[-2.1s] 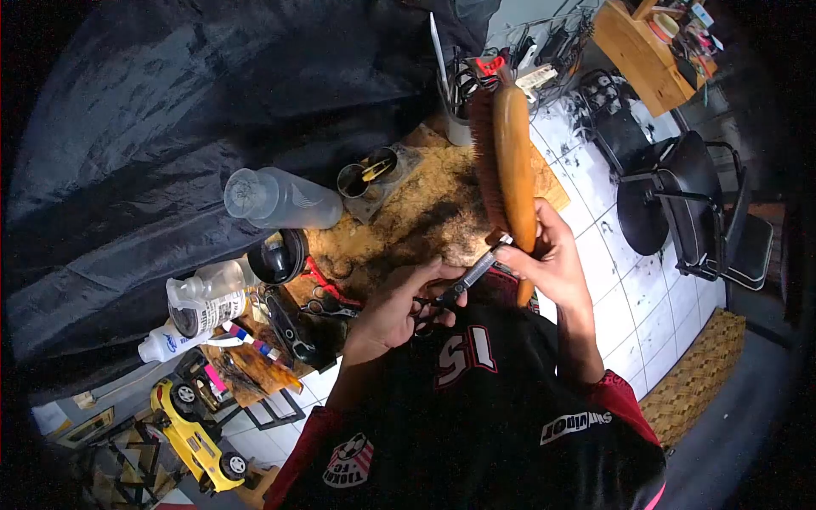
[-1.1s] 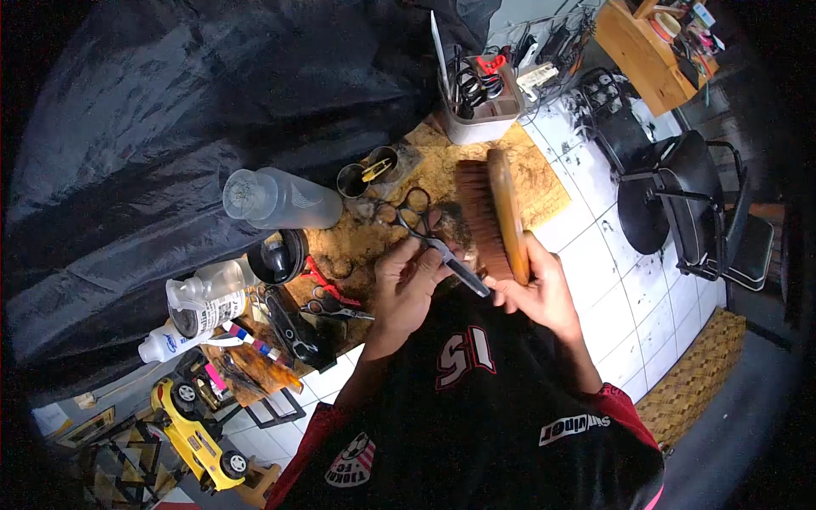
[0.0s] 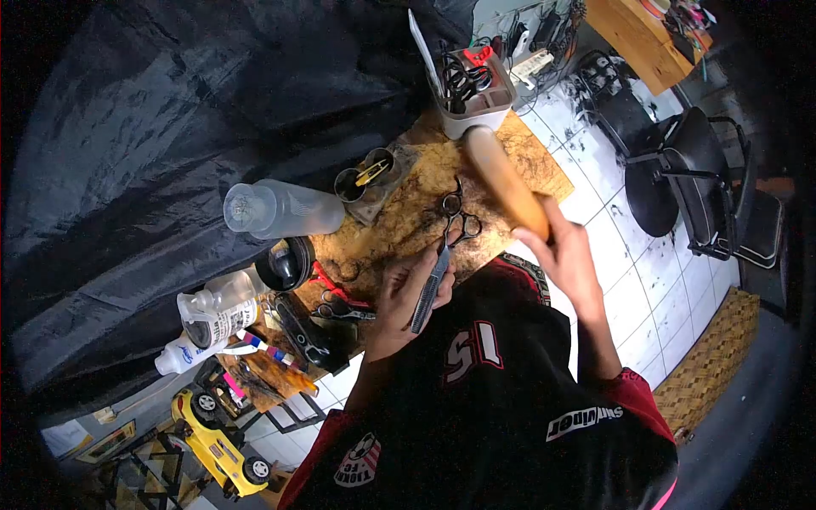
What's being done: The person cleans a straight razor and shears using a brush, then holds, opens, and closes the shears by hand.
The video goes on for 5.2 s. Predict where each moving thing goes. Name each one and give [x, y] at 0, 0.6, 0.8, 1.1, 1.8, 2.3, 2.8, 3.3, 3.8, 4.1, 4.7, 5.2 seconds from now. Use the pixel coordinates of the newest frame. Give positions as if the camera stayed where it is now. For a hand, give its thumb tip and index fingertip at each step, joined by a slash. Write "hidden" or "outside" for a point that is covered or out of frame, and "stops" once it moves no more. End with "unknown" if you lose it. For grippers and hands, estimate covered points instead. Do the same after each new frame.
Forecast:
wooden hand brush: [509, 186] [491, 198] [431, 320] [500, 187] [454, 296] [440, 304] [449, 296] [436, 312] [445, 289] [481, 191] [481, 187] [480, 195]
black-handled thinning shears: [444, 252] [440, 248] [437, 242] [438, 253] [448, 248] [438, 248] [439, 249] [432, 239] [431, 242] [429, 251] [427, 261] [423, 255]
left hand: [428, 251]/[449, 233] [423, 246]/[448, 230] [424, 243]/[440, 224] [421, 250]/[445, 234] [428, 244]/[446, 230] [425, 249]/[439, 230] [435, 254]/[444, 229] [419, 241]/[442, 231] [414, 242]/[436, 226] [416, 253]/[433, 229] [418, 259]/[433, 243] [413, 260]/[427, 233]
right hand: [515, 236]/[530, 215] [506, 237]/[526, 222] [473, 337]/[482, 302] [511, 228]/[529, 212] [485, 312]/[493, 276] [481, 317]/[486, 280] [481, 308]/[484, 273] [476, 322]/[477, 284] [479, 311]/[484, 268] [499, 232]/[513, 213] [494, 234]/[509, 209] [494, 238]/[514, 208]

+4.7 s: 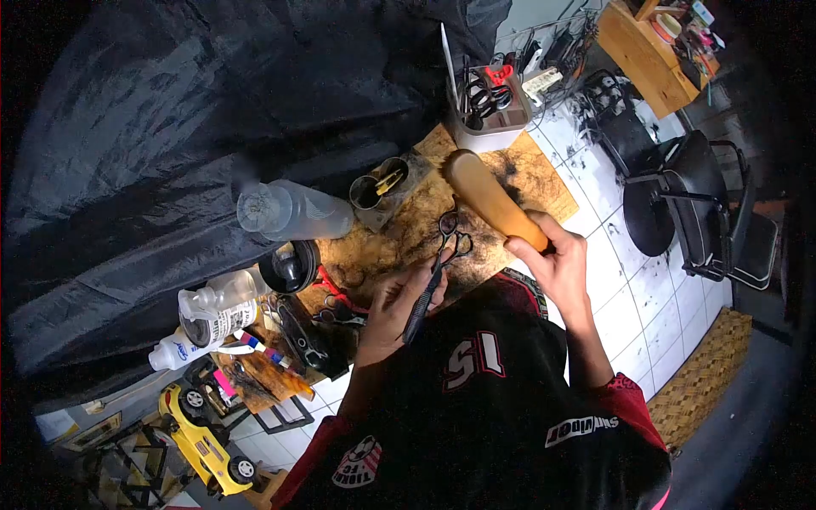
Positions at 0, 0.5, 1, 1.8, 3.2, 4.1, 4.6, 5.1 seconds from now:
wooden hand brush: [493, 203] [491, 210] [490, 222] [529, 194] [417, 347] [459, 329] [523, 270] [478, 303]
black-handled thinning shears: [436, 272] [434, 266] [440, 270] [450, 255] [396, 330] [389, 349] [468, 349] [464, 284]
left hand: [429, 270]/[442, 254] [425, 271]/[438, 244] [431, 270]/[449, 246] [449, 271]/[455, 241] [387, 353]/[390, 323] [384, 359]/[378, 325] [446, 364]/[472, 326] [455, 307]/[459, 279]
right hand: [503, 250]/[518, 226] [503, 253]/[523, 225] [505, 262]/[522, 233] [538, 241]/[549, 220] [443, 368]/[451, 334] [426, 373]/[438, 339] [499, 330]/[507, 292] [510, 322]/[520, 291]

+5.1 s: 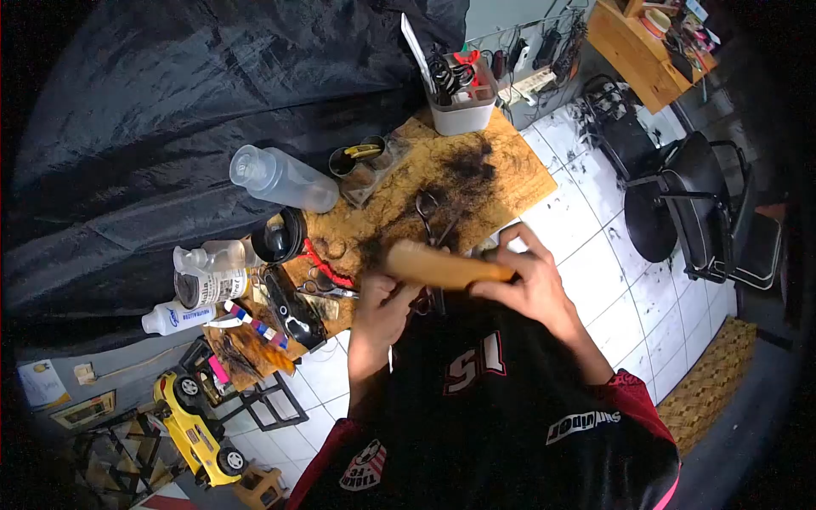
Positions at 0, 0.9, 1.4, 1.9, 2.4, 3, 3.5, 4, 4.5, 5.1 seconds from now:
wooden hand brush: [446, 268] [455, 230] [444, 239] [442, 231] [441, 221] [459, 193] [454, 187] [434, 277] [412, 303] [428, 323]
black-handled thinning shears: [432, 247] [427, 199] [426, 206] [428, 206] [433, 202] [423, 216] [419, 209] [391, 218] [381, 251] [384, 258]
left hand: [422, 270]/[427, 244] [426, 235]/[424, 195] [425, 237]/[422, 190] [427, 239]/[425, 194] [422, 237]/[427, 202] [423, 235]/[422, 198] [421, 235]/[419, 194] [326, 228]/[391, 208] [311, 256]/[380, 235] [308, 262]/[385, 242]
right hand: [479, 287]/[490, 258] [490, 255]/[498, 217] [482, 257]/[489, 219] [481, 252]/[485, 213] [478, 246]/[486, 207] [488, 228]/[499, 196] [486, 221]/[501, 188] [473, 292]/[475, 259] [455, 324]/[454, 289] [470, 335]/[461, 300]

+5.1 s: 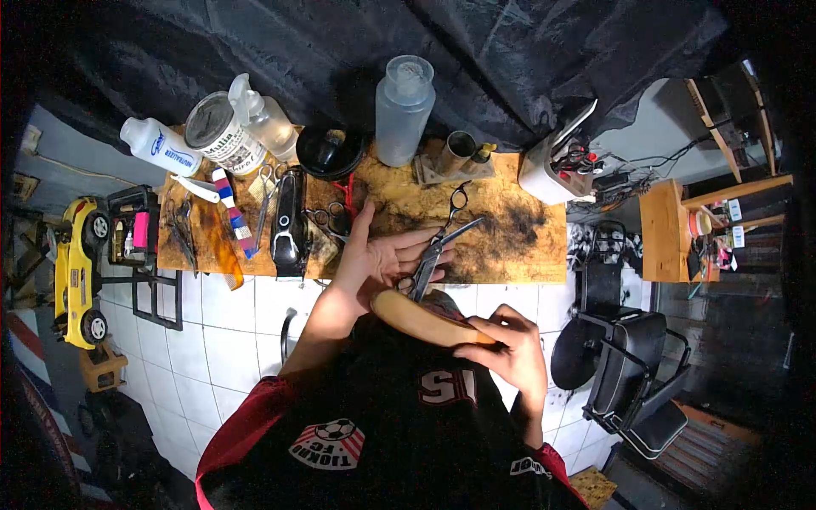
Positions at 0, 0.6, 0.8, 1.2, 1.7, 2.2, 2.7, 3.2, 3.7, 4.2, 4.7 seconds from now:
wooden hand brush: [430, 324] [500, 264] [501, 257] [512, 262] [483, 283] [455, 327] [446, 330] [442, 323] [454, 303] [548, 264] [480, 302]
black-handled thinning shears: [436, 245] [443, 261] [449, 263] [451, 263] [450, 257] [459, 251] [459, 246] [464, 244] [465, 244] [456, 235] [476, 254]
left hand: [367, 197]/[441, 232] [387, 207]/[449, 243] [392, 206]/[453, 248] [400, 205]/[459, 248] [387, 192]/[466, 227] [394, 195]/[464, 239] [396, 189]/[464, 233] [404, 189]/[470, 231] [399, 193]/[468, 230] [449, 227]/[466, 226] [467, 259]/[480, 248]
right hand: [461, 354]/[472, 321] [497, 318]/[515, 294] [503, 302]/[525, 283] [511, 311]/[532, 287] [494, 327]/[511, 300] [483, 361]/[492, 329] [480, 361]/[488, 330] [473, 354]/[483, 329] [478, 341]/[492, 320] [534, 303]/[546, 286] [501, 334]/[518, 302]

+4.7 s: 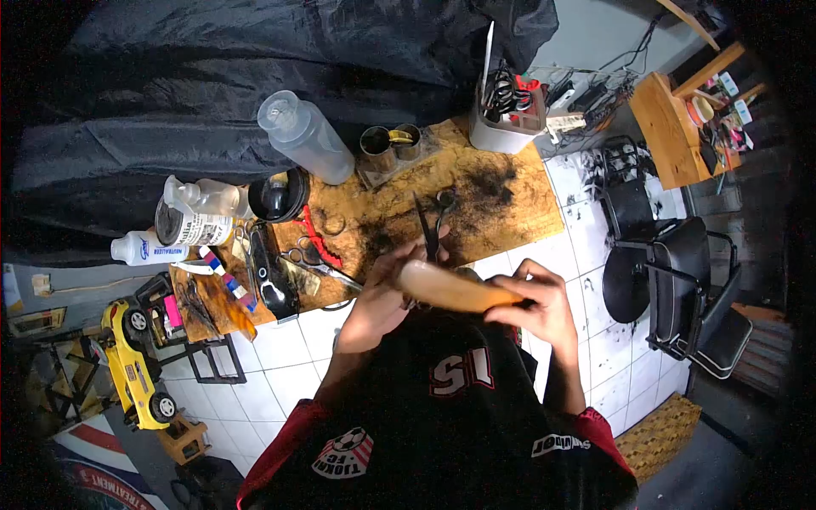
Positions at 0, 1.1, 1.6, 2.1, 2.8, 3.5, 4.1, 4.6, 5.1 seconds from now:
wooden hand brush: [456, 289] [494, 209] [505, 195] [396, 335] [405, 241] [352, 279] [334, 303] [381, 267] [446, 233]
black-handled thinning shears: [432, 244] [426, 262] [419, 266] [375, 240] [355, 275] [316, 298] [312, 275] [343, 286] [417, 269]
left hand: [422, 253]/[438, 235] [419, 279]/[436, 253] [415, 278]/[436, 244] [296, 236]/[386, 214] [281, 257]/[364, 243] [263, 261]/[342, 267] [257, 264]/[322, 261] [282, 254]/[350, 266] [349, 230]/[424, 247]
right hand: [490, 316]/[499, 277] [511, 252]/[531, 225] [516, 243]/[536, 218] [437, 353]/[441, 325] [431, 290]/[446, 254] [373, 319]/[385, 289] [355, 343]/[366, 311] [398, 313]/[416, 283] [480, 266]/[494, 235]

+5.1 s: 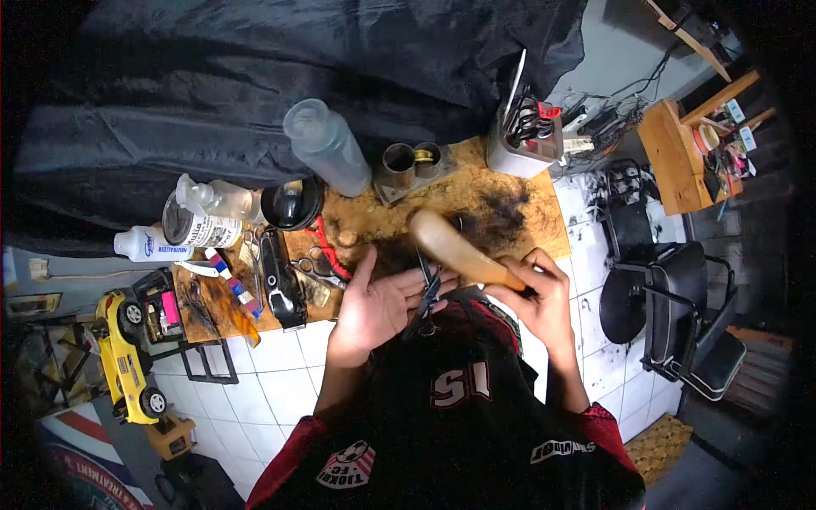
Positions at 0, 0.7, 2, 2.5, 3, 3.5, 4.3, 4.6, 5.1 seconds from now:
wooden hand brush: [462, 254] [491, 265] [419, 291] [410, 271] [396, 301] [394, 296] [399, 279] [398, 323] [398, 237]
black-handled thinning shears: [431, 288] [461, 245] [385, 273] [368, 283] [332, 256] [326, 254] [336, 251] [332, 251] [342, 258]
left hand: [366, 246]/[439, 267] [414, 235]/[463, 232] [375, 306]/[392, 284] [358, 290]/[372, 255] [324, 268]/[320, 233] [318, 266]/[315, 232] [325, 269]/[329, 233] [323, 263]/[324, 232] [346, 272]/[344, 240]
right hand: [493, 289]/[508, 259] [533, 285]/[530, 249] [465, 306]/[469, 270] [452, 294]/[453, 255] [441, 313]/[435, 275] [442, 305]/[432, 266] [447, 297]/[439, 254] [450, 321]/[437, 286] [445, 271]/[443, 231]

